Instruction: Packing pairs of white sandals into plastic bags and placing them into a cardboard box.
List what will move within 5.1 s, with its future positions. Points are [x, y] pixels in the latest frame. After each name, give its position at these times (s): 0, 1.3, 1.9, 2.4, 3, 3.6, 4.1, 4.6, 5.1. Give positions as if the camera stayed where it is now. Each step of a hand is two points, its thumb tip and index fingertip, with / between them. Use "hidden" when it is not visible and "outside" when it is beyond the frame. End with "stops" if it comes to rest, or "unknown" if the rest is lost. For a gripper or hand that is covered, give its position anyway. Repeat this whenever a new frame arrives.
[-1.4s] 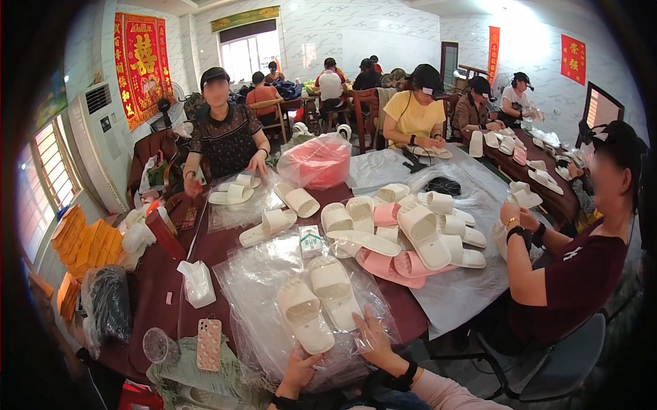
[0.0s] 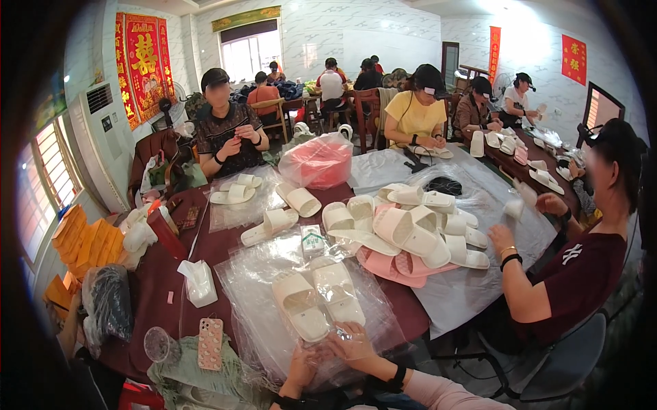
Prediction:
pair of white sandals: [318, 299] [321, 299] [325, 301] [308, 312] [172, 354] outside outside stops
clear plastic bag: [313, 302] [316, 299] [321, 299] [312, 315] [186, 349] outside outside outside [203, 409]
left hand: [313, 350]/[314, 334] [313, 344]/[310, 331] [317, 342]/[324, 336] [319, 343]/[322, 334] [258, 375]/[227, 363] outside outside outside [226, 402]/[201, 391]
right hand: [331, 344]/[332, 335] [369, 321]/[375, 320] [318, 353]/[321, 339] [355, 337]/[347, 336] [332, 341]/[331, 320] [332, 342]/[333, 321] [326, 347]/[329, 327] [323, 346]/[326, 326] [321, 346]/[319, 330]

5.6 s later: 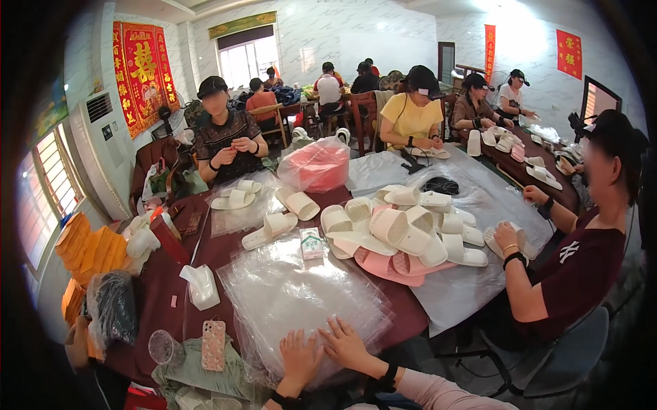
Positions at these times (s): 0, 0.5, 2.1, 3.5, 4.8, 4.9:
pair of white sandals: [407, 232] [407, 232] [339, 277] [308, 307] [358, 383] [358, 385]
left hand: [322, 349]/[315, 334] [325, 347]/[316, 333] [324, 347]/[315, 332] [300, 339]/[277, 330] [323, 359]/[315, 333] [324, 357]/[313, 329]
right hand: [325, 345]/[322, 329] [368, 298]/[370, 284] [389, 297]/[382, 276] [326, 335]/[326, 326] [386, 395]/[362, 382] [384, 397]/[360, 385]

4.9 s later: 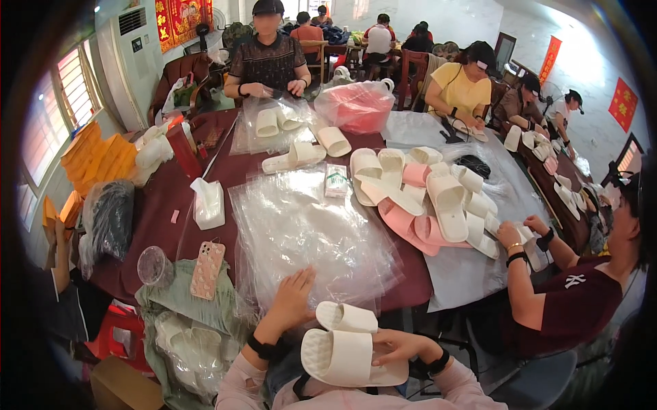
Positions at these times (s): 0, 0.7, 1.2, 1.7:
pair of white sandals: [349, 345] [345, 346] [348, 329] [356, 312]
left hand: [318, 305]/[314, 273] [302, 294]/[310, 280] [304, 291]/[313, 278] [330, 301]/[340, 287]
right hand: [371, 364]/[351, 345] [365, 363]/[344, 343] [361, 347]/[351, 327] [350, 330]/[349, 316]

